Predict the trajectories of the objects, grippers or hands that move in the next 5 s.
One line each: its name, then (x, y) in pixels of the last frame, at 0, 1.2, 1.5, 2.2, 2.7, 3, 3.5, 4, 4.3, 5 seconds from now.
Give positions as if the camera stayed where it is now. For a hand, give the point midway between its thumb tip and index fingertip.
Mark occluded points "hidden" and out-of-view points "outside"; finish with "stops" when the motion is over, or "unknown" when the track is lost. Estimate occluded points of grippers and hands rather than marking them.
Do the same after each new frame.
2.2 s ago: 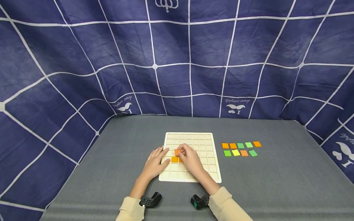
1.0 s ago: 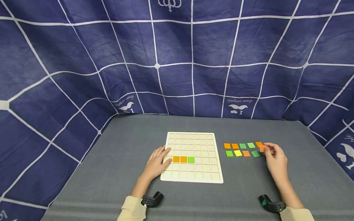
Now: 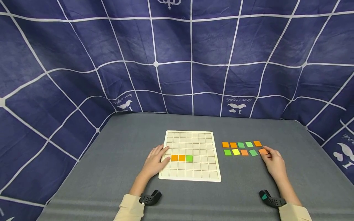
right hand: (265, 152) (254, 155) (256, 153) (263, 155) (264, 152) (261, 146) (227, 151) (204, 161) (191, 158) (188, 159)

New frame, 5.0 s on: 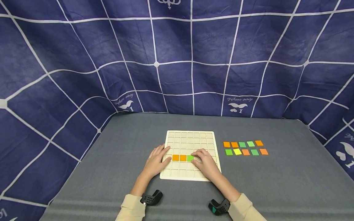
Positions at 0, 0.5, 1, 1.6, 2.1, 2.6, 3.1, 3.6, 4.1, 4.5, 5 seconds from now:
lime green square tile: (190, 158) (190, 158) (190, 159) (221, 154) (246, 158) (238, 161) (233, 162) stops
right hand: (189, 159) (189, 160) (190, 160) (222, 154) (247, 157) (239, 161) (233, 164) (233, 163) (235, 160) (228, 156) (185, 155)

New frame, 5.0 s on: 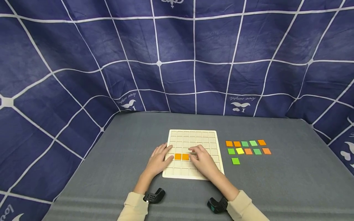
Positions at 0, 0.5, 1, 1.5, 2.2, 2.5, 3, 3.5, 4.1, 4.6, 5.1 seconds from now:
orange square tile: (185, 157) (185, 157) (186, 157) (185, 156) (205, 149) (222, 150) (245, 156) (246, 160) stops
right hand: (188, 154) (183, 159) (183, 159) (183, 158) (204, 149) (222, 150) (246, 154) (246, 158) (244, 161) (244, 162) (239, 160)

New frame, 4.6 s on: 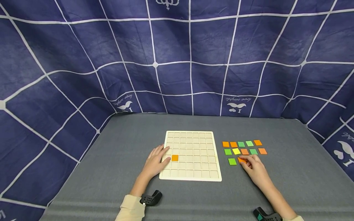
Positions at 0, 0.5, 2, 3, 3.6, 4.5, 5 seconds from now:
orange square tile: (175, 158) (175, 158) (175, 158) (175, 157) (175, 158) (201, 152) (236, 156)
right hand: (241, 162) (235, 160) (174, 157) (174, 159) (174, 159) (201, 153) (238, 156)

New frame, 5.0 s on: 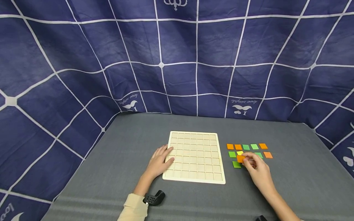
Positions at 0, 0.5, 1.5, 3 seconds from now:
orange square tile: (241, 158) (257, 161) (255, 165) (256, 165)
right hand: (243, 158) (260, 160) (255, 164) unknown

